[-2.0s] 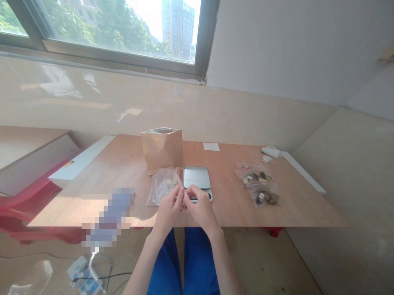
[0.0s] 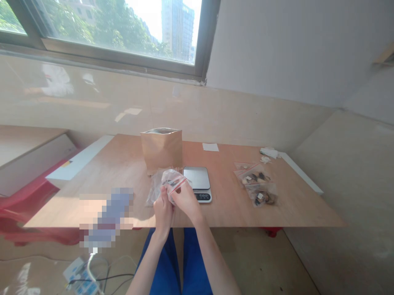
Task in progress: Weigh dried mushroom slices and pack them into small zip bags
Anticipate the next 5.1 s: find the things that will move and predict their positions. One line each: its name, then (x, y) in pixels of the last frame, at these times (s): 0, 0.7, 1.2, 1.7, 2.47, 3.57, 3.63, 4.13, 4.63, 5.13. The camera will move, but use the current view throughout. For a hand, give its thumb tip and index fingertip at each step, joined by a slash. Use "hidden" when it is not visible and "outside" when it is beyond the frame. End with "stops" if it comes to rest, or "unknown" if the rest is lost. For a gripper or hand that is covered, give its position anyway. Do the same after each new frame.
clear zip bag with red seal: (173, 185) (169, 184) (162, 179) (162, 179) (162, 179) (167, 184) (167, 185) (167, 183) (168, 185) (168, 187)
handful of dried mushroom slices: (174, 188) (186, 178) (185, 142) (161, 118) hidden hidden hidden hidden hidden hidden
handful of dried mushroom slices: hidden hidden (161, 181) (161, 180) (161, 180) (165, 187) (165, 187) (168, 184) (164, 122) hidden
left hand: (164, 186)/(173, 207) (158, 181)/(159, 189) (153, 182)/(161, 182) (155, 182)/(160, 179) (155, 181)/(162, 179) (159, 182)/(169, 186) (159, 183)/(169, 186) (161, 183)/(167, 183) unknown
right hand: (168, 184)/(167, 182) (186, 172)/(186, 174) (187, 134)/(188, 139) (158, 117)/(159, 115) (159, 134)/(159, 138) (163, 189)/(166, 188) (163, 190)/(165, 190) (161, 185)/(164, 186) (158, 120)/(161, 124) (160, 134)/(161, 138)

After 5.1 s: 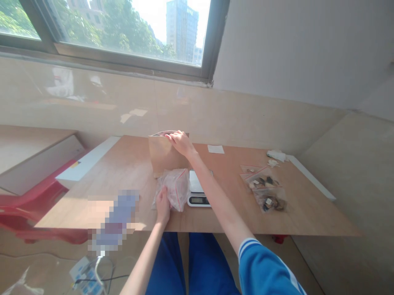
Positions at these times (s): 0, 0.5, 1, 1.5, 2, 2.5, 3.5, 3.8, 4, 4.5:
clear zip bag with red seal: (174, 189) (185, 197) (188, 193) (171, 187) (169, 191) stops
clear zip bag with red seal: (271, 202) (271, 202) (271, 202) (270, 200) (250, 202) (198, 190) (211, 207) (204, 208) (196, 208) (196, 207)
handful of dried mushroom slices: (273, 204) (273, 204) (273, 204) (273, 204) (249, 207) (201, 188) (211, 207) (205, 207) (195, 211) (192, 207)
left hand: (166, 185)/(170, 196) (175, 190)/(173, 201) (172, 188)/(173, 193) (172, 186)/(174, 175) (189, 188)/(190, 184) (197, 195)/(198, 202) (122, 203)/(124, 202) (153, 192)/(157, 186) (183, 195)/(194, 192) (180, 194)/(188, 190)
right hand: (166, 136)/(167, 140) (194, 177)/(195, 183) (201, 199)/(200, 193) (271, 191)/(265, 187) (253, 192)/(249, 195) (200, 198)/(193, 196) (224, 191)/(223, 196) (217, 190)/(218, 197) (212, 189)/(211, 196) (200, 199)/(194, 195)

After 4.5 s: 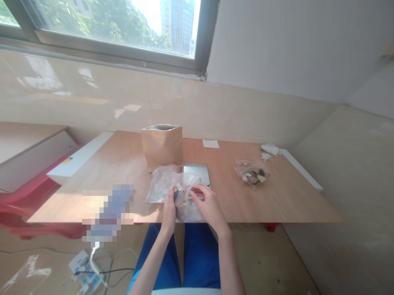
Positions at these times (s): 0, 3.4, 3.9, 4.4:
clear zip bag with red seal: (188, 199) hidden hidden (169, 180)
handful of dried mushroom slices: (185, 199) (173, 121) (160, 129) (157, 140)
right hand: (192, 191)/(187, 188) (177, 122)/(172, 122) (167, 127)/(163, 129) (162, 143)/(160, 144)

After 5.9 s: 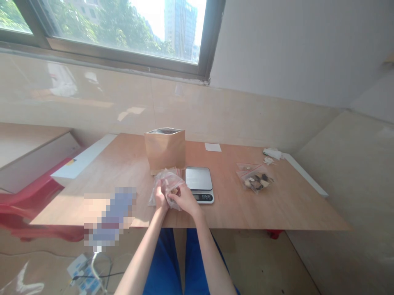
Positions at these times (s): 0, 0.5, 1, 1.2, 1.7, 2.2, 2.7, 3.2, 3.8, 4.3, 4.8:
clear zip bag with red seal: (171, 189) (194, 188) (190, 191) (188, 189) (180, 188) (181, 188) (182, 190) (182, 195) (169, 189) (168, 187) (166, 187)
handful of dried mushroom slices: (174, 192) (204, 188) hidden hidden hidden hidden hidden hidden (184, 196) (204, 195) (187, 158)
left hand: (162, 181)/(168, 179) (184, 198)/(187, 182) (183, 195)/(183, 188) (177, 195)/(176, 190) (173, 192)/(175, 185) (171, 193)/(171, 190) (171, 194)/(170, 192) (168, 197)/(171, 193) (160, 181)/(159, 186) (161, 183)/(164, 173) (171, 187)/(171, 179)
right hand: (169, 194)/(168, 189) (197, 183)/(200, 180) (195, 193)/(193, 194) (181, 196)/(180, 195) (178, 193)/(178, 192) (179, 192)/(175, 192) (175, 195)/(171, 195) (192, 185)/(190, 182) (178, 196)/(175, 192) (198, 193)/(197, 190) (182, 156)/(181, 152)

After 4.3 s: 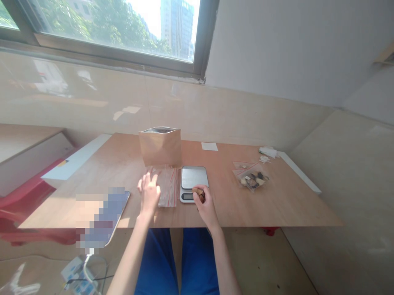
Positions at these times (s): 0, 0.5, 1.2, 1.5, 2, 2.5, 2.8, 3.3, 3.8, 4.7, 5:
clear zip bag with red seal: (252, 178) (252, 178) (252, 178) (252, 178) (252, 178) (252, 178) (252, 178) (252, 178) (253, 177) (180, 189) (181, 189)
handful of dried mushroom slices: (199, 194) (182, 157) (151, 129) (163, 120) (148, 132) hidden hidden hidden hidden hidden hidden
handful of dried mushroom slices: hidden hidden hidden hidden hidden hidden hidden hidden (254, 178) (187, 197) (190, 195)
left hand: (157, 184)/(159, 173) (167, 187)/(167, 179) (166, 187)/(167, 179) unknown
right hand: (194, 193)/(193, 190) (177, 156)/(176, 152) (150, 130)/(149, 127) (158, 122)/(160, 119) (148, 134)/(146, 131) (145, 133)/(149, 131) (150, 137)/(152, 129) (230, 173)/(238, 167) (252, 180)/(247, 178) (180, 194)/(177, 192) (189, 190)/(180, 193)

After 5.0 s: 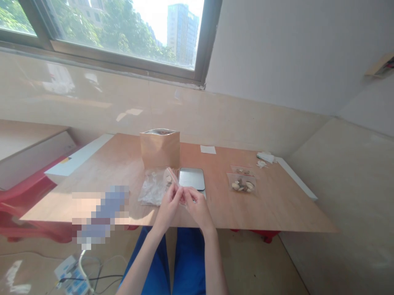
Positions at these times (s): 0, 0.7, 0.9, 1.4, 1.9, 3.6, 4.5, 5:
clear zip bag with red seal: (177, 188) (191, 188) (185, 191) (176, 193) (168, 189) (161, 183) (167, 186) (167, 187)
handful of dried mushroom slices: (186, 194) (192, 188) (184, 191) (178, 195) (171, 190) (182, 174) (161, 133) hidden
left hand: (183, 187)/(181, 195) (166, 182)/(172, 196) (164, 184)/(181, 186) (162, 186)/(176, 184) (162, 185)/(170, 186) (160, 180)/(161, 176) (158, 180)/(166, 183) (158, 180)/(166, 183)
right hand: (185, 189)/(176, 192) (213, 183)/(207, 187) (206, 183)/(199, 186) (176, 196)/(171, 190) (163, 193)/(162, 176) (178, 172)/(179, 169) (159, 133)/(157, 131) (170, 133)/(163, 128)

